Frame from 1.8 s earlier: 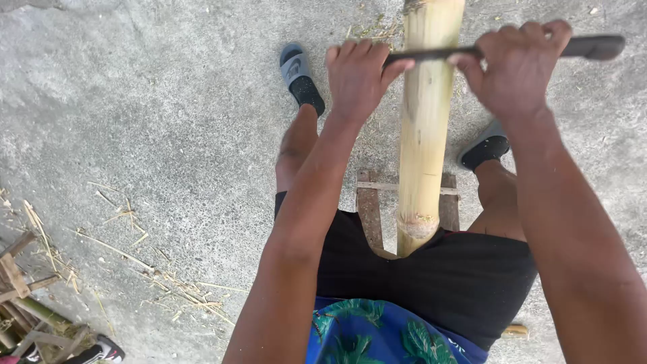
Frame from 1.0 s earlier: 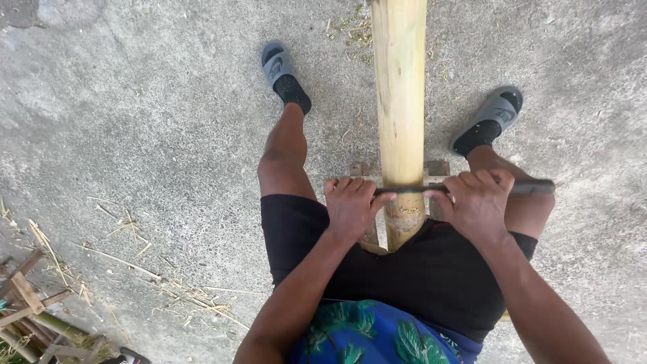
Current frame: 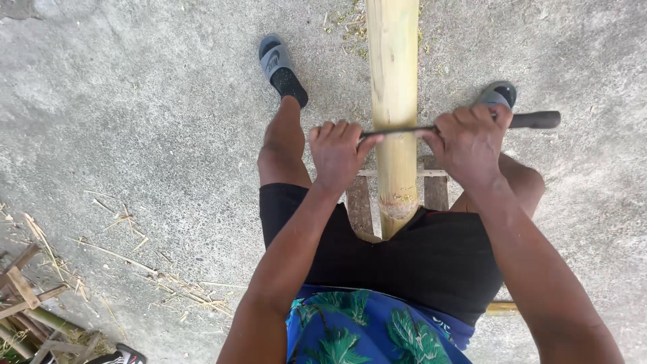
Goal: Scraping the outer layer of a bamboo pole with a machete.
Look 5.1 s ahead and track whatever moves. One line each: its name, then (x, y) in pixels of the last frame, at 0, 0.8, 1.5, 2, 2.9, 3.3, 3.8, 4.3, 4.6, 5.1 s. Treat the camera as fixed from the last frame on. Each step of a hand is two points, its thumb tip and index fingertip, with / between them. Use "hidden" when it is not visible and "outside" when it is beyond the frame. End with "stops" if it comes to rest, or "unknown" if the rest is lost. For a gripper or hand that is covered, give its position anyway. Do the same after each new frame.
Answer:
dark-bladed machete: (430, 128) (431, 138) (429, 130) (430, 136) (432, 193) (422, 34) (402, 87) (414, 100) (423, 139) (422, 140)
left hand: (383, 140)/(357, 140) (386, 152)/(359, 153) (385, 144)/(358, 143) (387, 148)/(360, 144) (397, 200)/(371, 197) (389, 44)/(361, 29) (370, 89)/(359, 86) (383, 96)/(377, 102) (382, 147)/(368, 144) (357, 151)/(339, 129)
right hand: (416, 131)/(443, 134) (420, 144)/(446, 149) (419, 135)/(446, 140) (422, 141)/(449, 143) (429, 195)/(445, 189) (425, 44)/(446, 58) (409, 90)/(425, 91) (419, 102)/(429, 106) (427, 145)/(446, 139) (445, 164)/(456, 160)

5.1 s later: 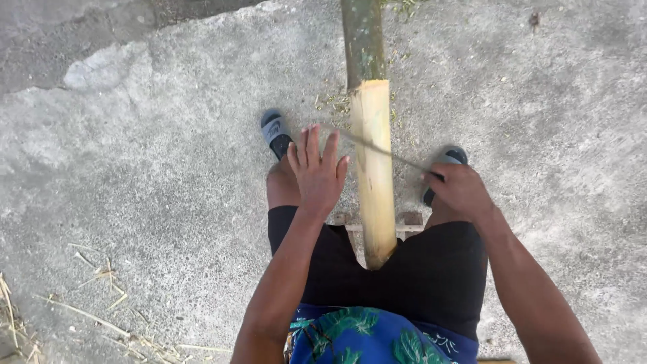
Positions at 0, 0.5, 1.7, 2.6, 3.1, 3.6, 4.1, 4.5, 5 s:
dark-bladed machete: (399, 160) (422, 110) (394, 139) (366, 159) (389, 115) (373, 173) (389, 97) (380, 130) (373, 144)
left hand: (350, 160)/(338, 141) (363, 171)/(385, 173) (383, 163)/(357, 164) (378, 164)/(356, 163) (381, 170)/(361, 172) (386, 176)/(363, 176) (384, 169)/(357, 166) (387, 165)/(356, 165) (392, 165)/(361, 167)
right hand: (417, 178)/(425, 177) (392, 153)/(409, 161) (409, 164)/(427, 158) (387, 158)/(414, 159) (408, 138)/(431, 146) (396, 172)/(416, 166) (404, 129)/(419, 139) (411, 129)/(429, 138) (393, 153)/(417, 150)

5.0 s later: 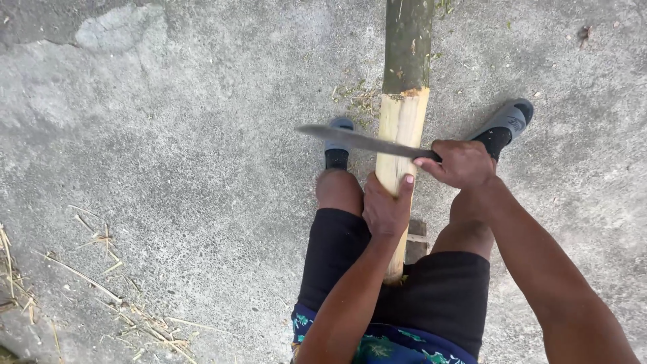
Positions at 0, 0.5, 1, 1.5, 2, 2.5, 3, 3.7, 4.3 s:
dark-bladed machete: (394, 150) (406, 159) (417, 104) (424, 95) (416, 109) (409, 132) (398, 117) (436, 77) (414, 104)
left hand: (414, 175)/(378, 172) (412, 209)/(403, 200) (448, 200)/(431, 197) (445, 203)/(425, 195) (445, 204)/(423, 197) stops
right hand: (416, 162)/(440, 160) (423, 156)/(456, 150) (430, 123)/(467, 127) (431, 132)/(465, 132) (435, 114)/(466, 125) (415, 139)/(452, 140) (408, 127)/(446, 136) (425, 91)/(471, 109) (399, 117)/(447, 131)

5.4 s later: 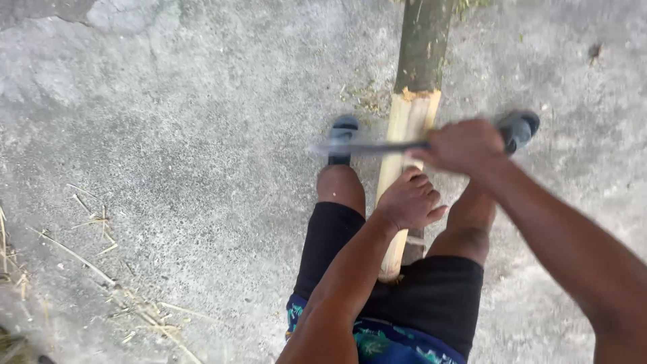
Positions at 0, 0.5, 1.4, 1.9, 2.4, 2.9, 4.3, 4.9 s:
dark-bladed machete: (406, 147) (421, 90) (406, 126) (423, 79) (424, 129) (424, 104) (434, 89) (433, 118)
partly scraped bamboo pole: (408, 131) (406, 133) (406, 134) (406, 136) (416, 116) stops
left hand: (444, 208)/(424, 200) (444, 206)/(423, 199) (447, 207)/(425, 199) (446, 215)/(426, 214) (361, 136)/(356, 116) (366, 107)/(359, 96) (365, 104)/(363, 95) (361, 121)/(356, 115)
right hand: (411, 146)/(452, 152) (425, 111)/(463, 126) (418, 137)/(449, 145) (435, 119)/(465, 127) (451, 131)/(477, 129) (465, 104)/(481, 120) (486, 96)/(493, 113) (481, 105)/(492, 116)

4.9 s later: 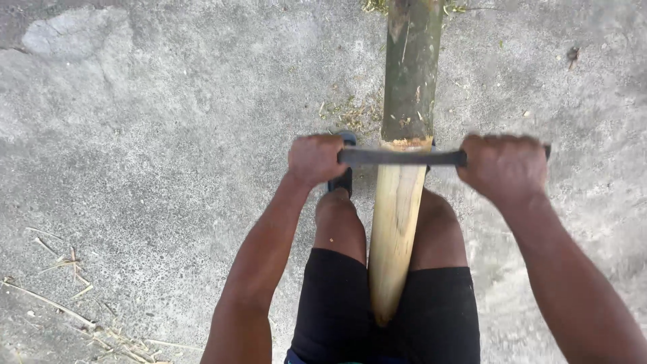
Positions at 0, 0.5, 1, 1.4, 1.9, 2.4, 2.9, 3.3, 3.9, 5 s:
dark-bladed machete: (420, 158) (419, 137) (417, 93) (403, 200) (406, 174) (408, 169) (418, 188) (429, 167) (435, 150) (434, 180)
left hand: (343, 157)/(337, 150) (341, 147)/(332, 142) (341, 99)/(330, 99) (340, 187)/(334, 183) (352, 155)/(344, 156) (349, 162)/(344, 154) (351, 182)/(346, 177) (361, 165)/(354, 161) (366, 167)/(359, 163) (359, 179)/(356, 173)
right hand: (469, 148)/(480, 161) (471, 128)/(479, 146) (466, 86)/(481, 94) (448, 179)/(452, 184) (443, 165)/(445, 169) (453, 162)/(459, 171) (473, 171)/(481, 186) (480, 142)/(504, 164) (474, 134)/(496, 156) (486, 161)/(498, 171)

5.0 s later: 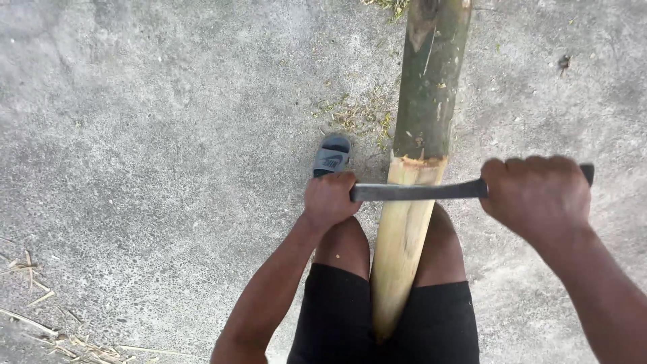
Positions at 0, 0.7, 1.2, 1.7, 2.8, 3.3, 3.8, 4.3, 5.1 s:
dark-bladed machete: (440, 191) (435, 150) (457, 32) hidden (426, 82) (429, 113) (424, 117) (419, 135) (421, 154)
left hand: (358, 185)/(355, 178) (360, 138)/(350, 133) (368, 36)/(361, 28) unknown
right hand: (497, 175)/(509, 187) (479, 143)/(491, 157) (525, 32)/(531, 47) unknown

